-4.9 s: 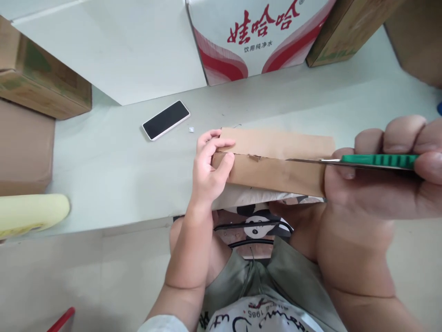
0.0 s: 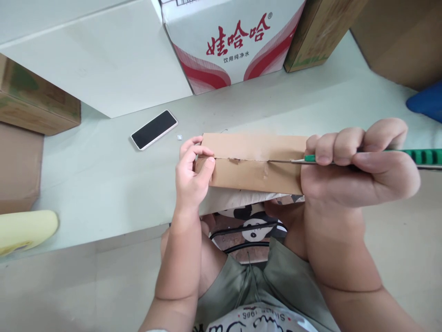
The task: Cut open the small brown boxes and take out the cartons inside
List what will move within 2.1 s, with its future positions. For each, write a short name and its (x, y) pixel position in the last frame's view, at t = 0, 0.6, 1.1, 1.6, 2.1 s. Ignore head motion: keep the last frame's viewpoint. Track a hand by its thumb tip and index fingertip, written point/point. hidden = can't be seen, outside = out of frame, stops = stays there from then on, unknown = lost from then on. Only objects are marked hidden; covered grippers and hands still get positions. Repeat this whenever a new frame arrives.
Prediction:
small brown cardboard box: (253, 162) (255, 164) (256, 173) (258, 178) (252, 168)
green utility knife: (373, 160) (382, 166) outside (315, 154) (303, 150)
left hand: (211, 159)/(211, 158) (210, 161)/(198, 147) (210, 182)/(201, 180) (220, 202)/(227, 175) (219, 200)/(217, 185)
right hand: (352, 148)/(375, 157) (424, 154)/(417, 162) outside/(394, 151) (308, 154)/(307, 149) (301, 157)/(295, 140)

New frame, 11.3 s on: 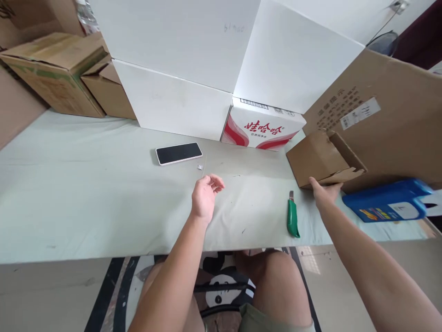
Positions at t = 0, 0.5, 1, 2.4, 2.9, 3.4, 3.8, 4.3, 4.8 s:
small brown cardboard box: (323, 160) (317, 151) (310, 142) stops
green utility knife: (292, 217) (292, 217) (292, 217) (292, 217) (292, 217) (292, 217) (292, 217) (292, 217) (306, 208)
small brown cardboard box: (110, 89) (110, 89) (110, 89) (90, 85) (82, 148) (223, 218) (256, 188) (269, 188) (269, 195)
left hand: (209, 175)/(218, 184) (226, 176)/(230, 185) (224, 180)/(226, 188) (109, 179)/(105, 189) outside/(0, 222) (193, 181)/(201, 185) (230, 184)/(233, 176) (237, 175)/(230, 177) (233, 186)/(228, 183)

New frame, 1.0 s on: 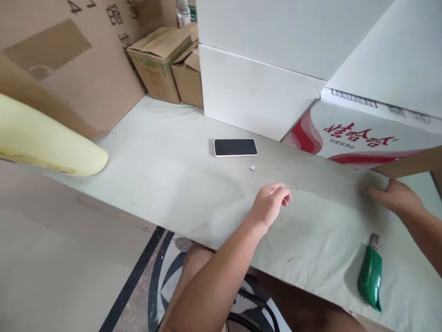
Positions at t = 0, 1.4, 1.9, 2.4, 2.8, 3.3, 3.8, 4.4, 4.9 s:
green utility knife: (371, 274) (371, 274) (371, 274) (371, 274) (371, 274) (371, 274) (418, 276) outside outside
small brown cardboard box: (189, 77) (176, 68) (164, 126) (282, 241) (339, 219) (360, 226) (355, 234) (377, 264) (382, 268)
left hand: (288, 191)/(288, 202) (178, 160)/(174, 168) (103, 168)/(110, 184) (261, 188)/(268, 194) (305, 204)/(308, 193) (315, 193)/(298, 190) (303, 204)/(294, 198) (306, 219)/(309, 217) (309, 220)/(313, 221)
right hand: (365, 183)/(377, 179) (185, 92)/(189, 84) (202, 170)/(196, 150) (357, 275)/(337, 211) (333, 253)/(358, 226) (390, 262)/(389, 255) (422, 274)/(408, 242) outside outside

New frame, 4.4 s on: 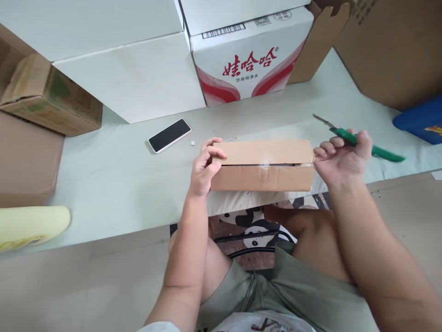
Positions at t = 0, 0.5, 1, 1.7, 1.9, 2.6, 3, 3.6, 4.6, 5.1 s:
green utility knife: (359, 141) (397, 126) (355, 160) (352, 149) (355, 146) (341, 149) (348, 149) (369, 160) hidden (316, 155)
small brown cardboard box: (262, 165) (267, 166) (267, 166) (266, 166) (265, 165) (266, 165) (266, 165) (272, 165) (276, 169) (275, 170)
left hand: (218, 164)/(222, 161) (223, 164)/(227, 162) (226, 164)/(227, 161) (226, 164)/(227, 160) (225, 164)/(226, 160) (225, 162)/(227, 160) (224, 162)/(227, 159) (226, 166)/(222, 145) (263, 177)/(269, 174) (276, 177)/(265, 173)
right hand: (358, 122)/(347, 139) outside/(412, 122) (362, 148)/(352, 154) (341, 135)/(345, 146) (341, 133)/(347, 143) (330, 135)/(342, 145) (338, 136)/(346, 145) (335, 147)/(345, 142) unknown

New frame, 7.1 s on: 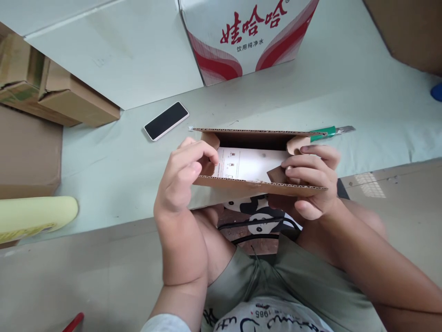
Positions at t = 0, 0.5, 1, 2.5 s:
small brown cardboard box: (254, 164) (267, 154) (264, 177) (265, 156)
long white printed carton: (253, 165) (253, 165) (253, 165) (261, 119)
left hand: (204, 160)/(216, 170) (204, 142)/(196, 161) (206, 179)/(211, 181) (219, 169)/(214, 172)
right hand: (288, 202)/(277, 174) (354, 189)/(331, 167) unknown

